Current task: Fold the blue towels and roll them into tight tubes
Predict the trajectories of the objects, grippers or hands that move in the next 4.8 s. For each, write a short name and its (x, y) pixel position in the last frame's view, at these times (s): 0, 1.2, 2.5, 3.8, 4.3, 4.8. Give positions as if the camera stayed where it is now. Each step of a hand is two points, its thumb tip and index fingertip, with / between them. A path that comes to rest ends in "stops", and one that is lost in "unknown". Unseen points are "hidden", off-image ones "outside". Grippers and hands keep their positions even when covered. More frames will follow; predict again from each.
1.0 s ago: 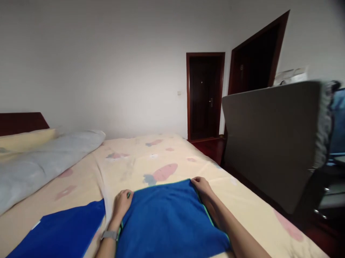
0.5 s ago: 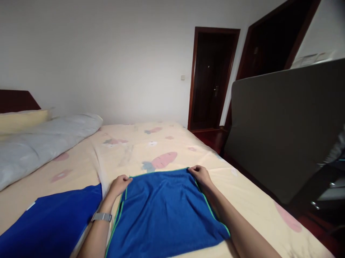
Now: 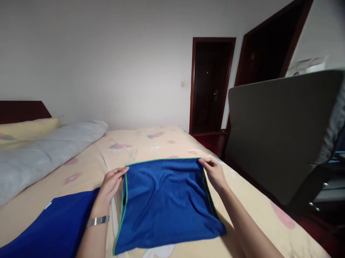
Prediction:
blue towel with green trim: (167, 203) (167, 240) (173, 247) (171, 229) (172, 236) (172, 241)
left hand: (129, 171)/(126, 172) (127, 194)/(122, 197) outside unknown
right hand: (200, 160)/(201, 161) (198, 185)/(200, 185) (240, 255)/(238, 255) (237, 240)/(234, 238) (237, 241)/(237, 241) (235, 248)/(237, 249)

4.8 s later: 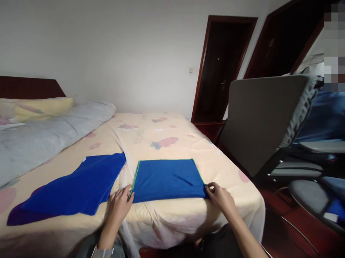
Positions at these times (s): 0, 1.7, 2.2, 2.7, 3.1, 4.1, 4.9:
blue towel with green trim: (168, 180) (167, 176) (167, 173) (167, 173) (168, 175) (167, 175) (166, 169)
left hand: (132, 191)/(133, 187) (135, 191)/(140, 189) unknown
right hand: (206, 186)/(207, 187) (203, 187)/(196, 186) (200, 177)/(201, 173) (200, 172)/(201, 170) (201, 173)/(200, 171) (194, 185)/(189, 175) (197, 165)/(196, 161)

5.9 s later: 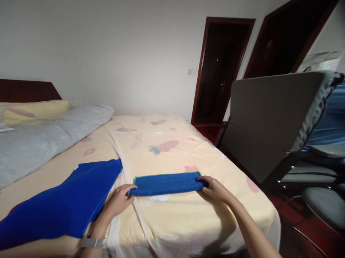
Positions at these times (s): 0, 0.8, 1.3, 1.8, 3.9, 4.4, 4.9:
blue towel with green trim: (167, 184) (166, 174) (169, 174) (169, 187) (247, 144) (208, 150) (214, 155)
left hand: (132, 194)/(137, 186) (153, 181)/(158, 173) (138, 180)/(143, 174) unknown
right hand: (205, 187)/(197, 179) (177, 178)/(171, 169) (202, 174)/(197, 168) (205, 184)/(202, 184) (257, 107)/(256, 102) (224, 160)/(221, 158) unknown

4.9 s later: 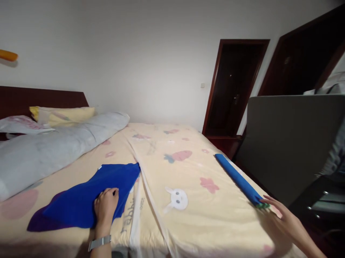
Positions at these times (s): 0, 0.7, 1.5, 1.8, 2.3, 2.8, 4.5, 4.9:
blue towel with green trim: (232, 168) (241, 177) stops
plain royal blue towel: (94, 193) (97, 193) outside outside outside outside (199, 221) (182, 191)
left hand: (117, 189)/(117, 190) (137, 182)/(139, 183) outside unknown

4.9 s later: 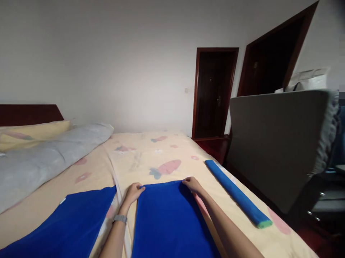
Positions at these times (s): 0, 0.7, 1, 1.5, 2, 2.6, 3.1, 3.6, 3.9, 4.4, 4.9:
plain royal blue towel: (170, 221) (170, 220) (170, 217) outside (176, 244) (171, 228) (168, 234) (169, 234) (171, 244) (171, 231) (171, 231)
left hand: (148, 186)/(144, 190) (149, 185)/(147, 187) (144, 178)/(141, 178) outside/(65, 253) (118, 191)/(117, 185) (141, 180)/(140, 178) outside outside outside unknown
right hand: (184, 182)/(184, 185) (186, 179)/(184, 182) (186, 171)/(184, 171) (306, 251)/(285, 216) (221, 185)/(215, 176) (184, 182)/(181, 177) outside/(186, 248) outside outside outside (217, 251)/(215, 249)

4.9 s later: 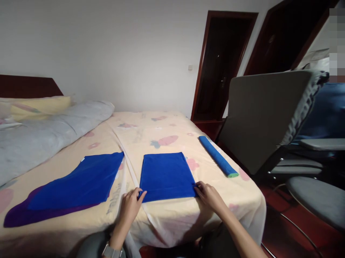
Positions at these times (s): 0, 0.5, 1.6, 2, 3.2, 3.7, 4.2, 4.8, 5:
plain royal blue towel: (167, 177) (167, 176) (167, 176) (166, 176) (166, 170) stops
left hand: (145, 192)/(142, 193) (146, 192)/(146, 191) (163, 202)/(170, 191) (148, 201)/(155, 193) (144, 178)/(143, 173) (143, 184)/(145, 181) (163, 191)/(168, 182) (150, 193)/(156, 184) (145, 191)/(152, 183)
right hand: (196, 186)/(195, 187) (196, 189)/(191, 185) (174, 199)/(169, 188) (194, 198)/(186, 188) (192, 175)/(191, 174) (193, 176)/(193, 177) (171, 189)/(167, 180) (191, 186)/(185, 177) (191, 185)/(185, 176)

